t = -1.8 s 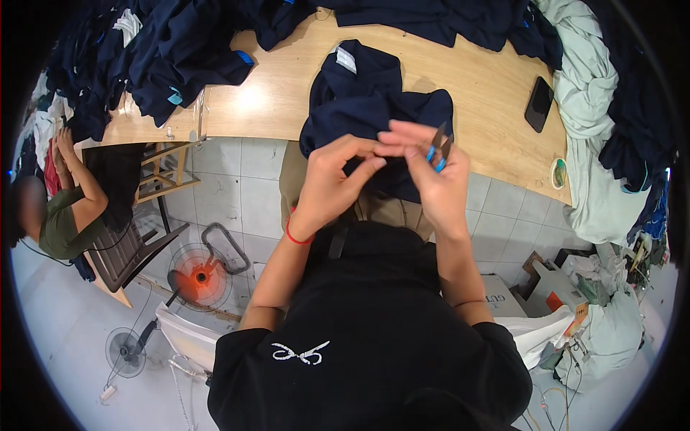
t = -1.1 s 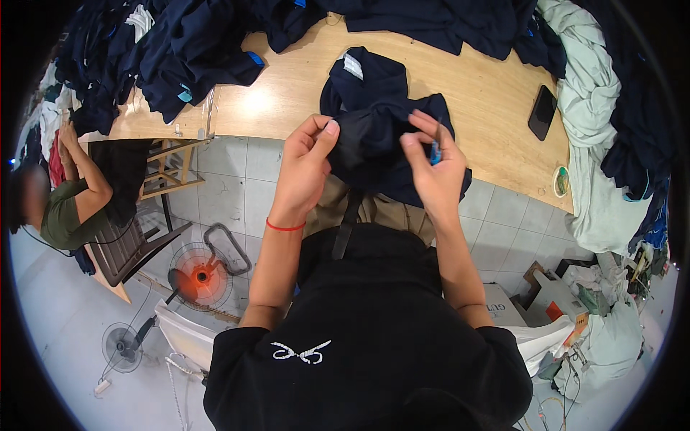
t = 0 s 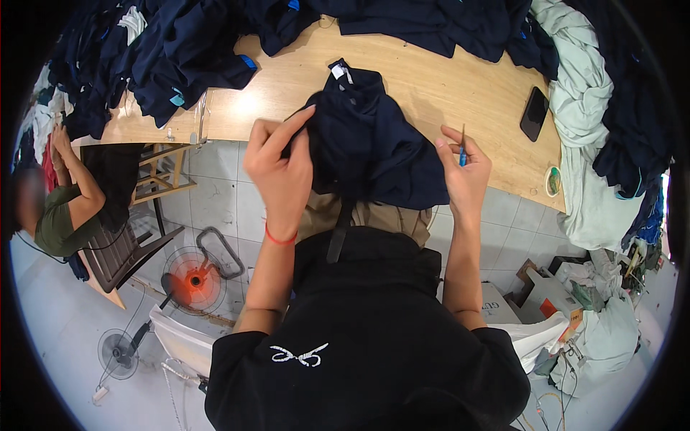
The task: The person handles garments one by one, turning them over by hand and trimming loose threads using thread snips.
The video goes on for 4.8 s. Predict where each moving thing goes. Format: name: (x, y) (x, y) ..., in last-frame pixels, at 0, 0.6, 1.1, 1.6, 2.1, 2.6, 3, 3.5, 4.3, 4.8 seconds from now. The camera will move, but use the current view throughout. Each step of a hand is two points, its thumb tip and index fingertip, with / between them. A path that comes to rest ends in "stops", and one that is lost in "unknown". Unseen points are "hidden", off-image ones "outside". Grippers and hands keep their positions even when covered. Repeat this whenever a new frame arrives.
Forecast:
navy garment with white label: (372, 145) (397, 144) (405, 147) (404, 156) (407, 168) (395, 171) (393, 174) (389, 167) (386, 154) (385, 156)
blue-handled thread snips: (463, 149) (485, 150) (452, 170) (445, 148) (487, 150) (486, 152) (486, 152) (437, 137) (447, 194) (477, 193)
left hand: (305, 130)/(306, 114) (371, 119)/(385, 92) (381, 170)/(389, 155) (364, 147)/(368, 134) (397, 170)/(397, 166) (372, 187)/(385, 179) (384, 197)/(390, 191) (407, 203)/(407, 186) (392, 181)/(395, 166) (361, 155)/(364, 141)
right hand: (438, 142)/(443, 133) (465, 141)/(462, 130) (420, 153)/(440, 134) (429, 144)/(431, 139) (459, 154)/(455, 139) (459, 151)/(457, 133) (457, 148)/(453, 133) (412, 130)/(410, 125) (418, 172)/(429, 174) (443, 176)/(446, 185)

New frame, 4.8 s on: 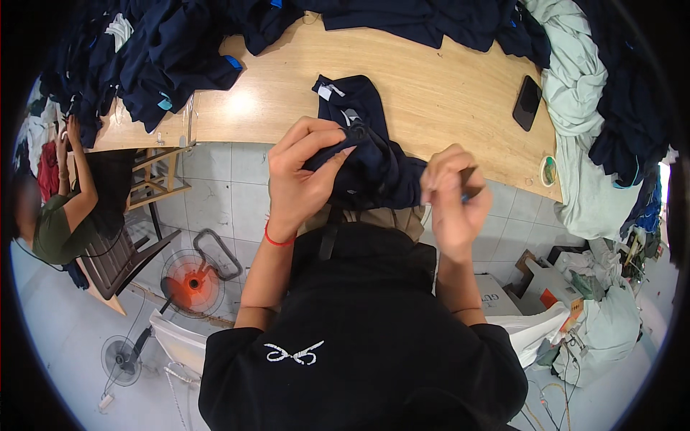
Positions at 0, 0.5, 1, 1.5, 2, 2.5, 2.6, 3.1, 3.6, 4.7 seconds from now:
navy garment with white label: (369, 151) (368, 144) (366, 150) (363, 151) (370, 147) (359, 168) (357, 173) (381, 155) (344, 151) (350, 55)
blue-handled thread snips: (466, 185) (421, 186) (450, 180) (430, 196) (468, 134) (426, 162) (426, 171) (497, 156) (463, 184) hidden
left hand: (346, 151)/(347, 137) (360, 167)/(367, 155) (348, 153)/(347, 142) (352, 157)/(352, 144) (343, 166)/(353, 161) (343, 178)/(339, 174) (343, 181)/(329, 163) (347, 202)/(356, 176) (277, 134)/(267, 115) unknown
right hand: (429, 169)/(434, 178) (388, 162)/(394, 156) (416, 153)/(425, 144) (402, 168)/(403, 165) (438, 124)/(435, 119) (394, 166)/(396, 142) (400, 176)/(404, 153) (465, 144)/(483, 151) (435, 211)/(453, 181) unknown

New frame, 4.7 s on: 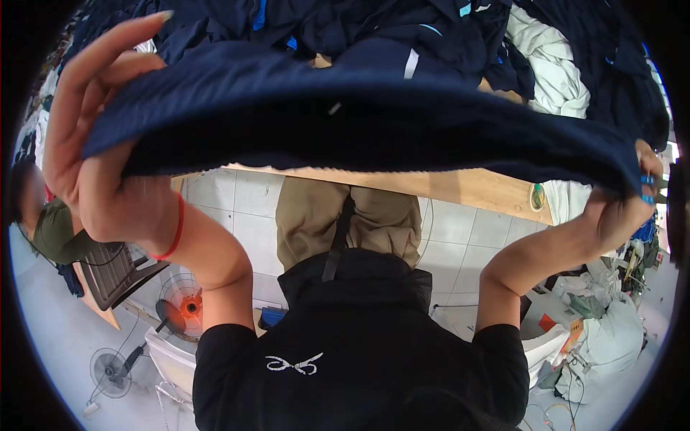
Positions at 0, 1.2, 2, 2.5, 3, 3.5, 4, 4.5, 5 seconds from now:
navy garment with white label: (361, 108) (367, 125) (387, 128) (386, 128) (383, 131) (385, 132) (384, 129) stops
blue-handled thread snips: (647, 186) (414, 74) (454, 164) (448, 167) (441, 174) (445, 172) (405, 187) (401, 174) (412, 174)
left hand: (146, 98)/(148, 30) (304, 166)/(305, 150) (385, 172)/(395, 161) (371, 168)/(368, 157) (370, 167)/(366, 166) (361, 168)/(367, 165) (369, 178)/(369, 178) (368, 173)/(367, 173) (359, 171)/(364, 170)
right hand: (626, 156)/(638, 147) (381, 70)/(383, 76) (424, 151)/(419, 149) (425, 155)/(415, 150) (416, 160)/(408, 156) (427, 174)/(438, 153) (388, 181)/(411, 180) (383, 168)/(407, 165) (392, 167)/(412, 166)

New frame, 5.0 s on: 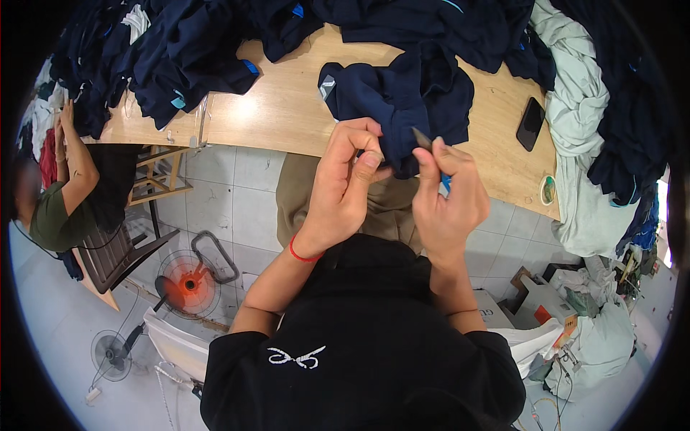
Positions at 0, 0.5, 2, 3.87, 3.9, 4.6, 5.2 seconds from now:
navy garment with white label: (401, 103) (401, 90) (391, 108) (369, 96) (370, 97) (383, 98) (391, 96)
blue-handled thread snips: (433, 159) (406, 153) (464, 117) (429, 126) (430, 126) (430, 130) (500, 128)
left hand: (374, 152)/(379, 150) (362, 137)/(370, 133) (255, 116)/(240, 107) (378, 110)/(382, 85) (381, 117)/(383, 86) (374, 107)/(379, 109) (335, 134)/(326, 122)
right hand: (411, 149)/(434, 151) (389, 153)/(414, 148) (442, 101)/(445, 101) (388, 133)/(403, 105) (389, 132)/(405, 105) (388, 130)/(412, 95) (477, 111)/(479, 113)

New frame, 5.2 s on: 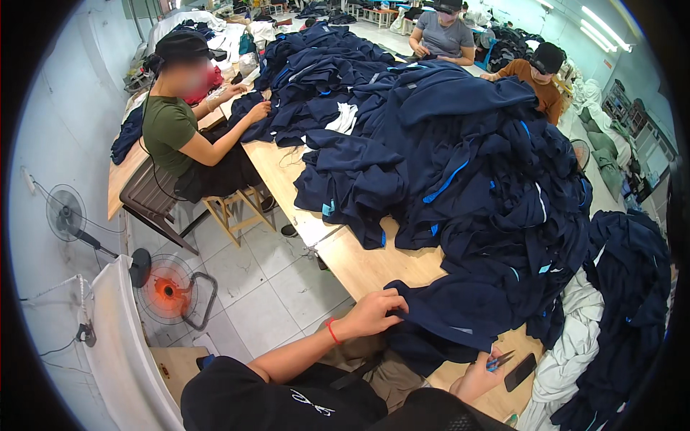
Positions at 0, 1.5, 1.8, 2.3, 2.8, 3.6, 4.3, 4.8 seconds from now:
blue-handled thread snips: (497, 362) (497, 380) (491, 383) (455, 358) (442, 358) (444, 360) stops
left hand: (402, 319)/(404, 309) (383, 278)/(378, 302) (397, 287)/(398, 315) (413, 338)/(432, 331) (407, 339)/(428, 335) (422, 340)/(432, 340) (423, 347)/(429, 341) (424, 340)/(432, 333)
right hand: (489, 348)/(489, 349) (494, 375)/(490, 372) (495, 373)/(490, 370) (453, 360)/(454, 354) (430, 351)/(444, 356) (434, 353)/(446, 358) (435, 352)/(446, 348) (432, 358)/(446, 355)

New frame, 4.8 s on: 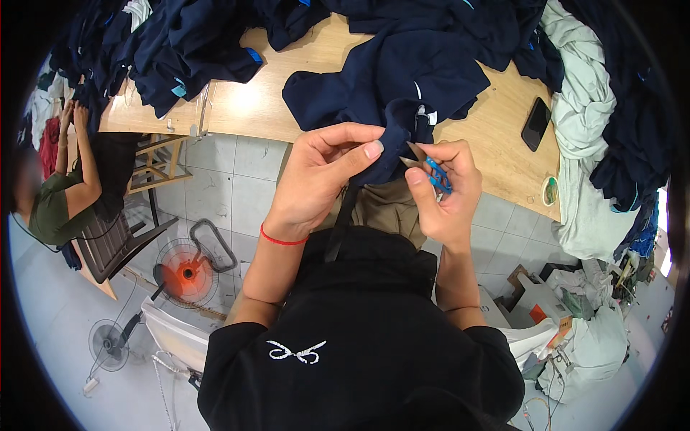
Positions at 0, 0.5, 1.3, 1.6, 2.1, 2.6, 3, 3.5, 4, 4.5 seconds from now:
navy garment with white label: (388, 97) (389, 100) (389, 98) (388, 98) (394, 97) (395, 96) (389, 98) (382, 96) (377, 103) (373, 114)
blue-handled thread snips: (428, 167) (423, 169) (431, 168) (468, 174) (469, 155) (469, 158) (444, 158) (414, 97) (465, 142) (475, 154)
left hand: (374, 149)/(382, 130) (375, 153)/(385, 133) (377, 155)/(384, 138) (371, 147)/(379, 136) (361, 124)/(362, 91) (332, 125)/(301, 70) (305, 122)/(283, 87) (305, 122)/(292, 91) (223, 141)/(249, 99) (241, 136)/(246, 99)
right hand: (407, 167)/(426, 151) (397, 168)/(422, 156) (407, 167)/(430, 158) (432, 161)/(446, 150) (446, 154)/(459, 141) (470, 133)/(442, 131) (423, 145)/(415, 144) (393, 94)/(404, 102) (463, 118)/(462, 130) (466, 137)/(455, 142)

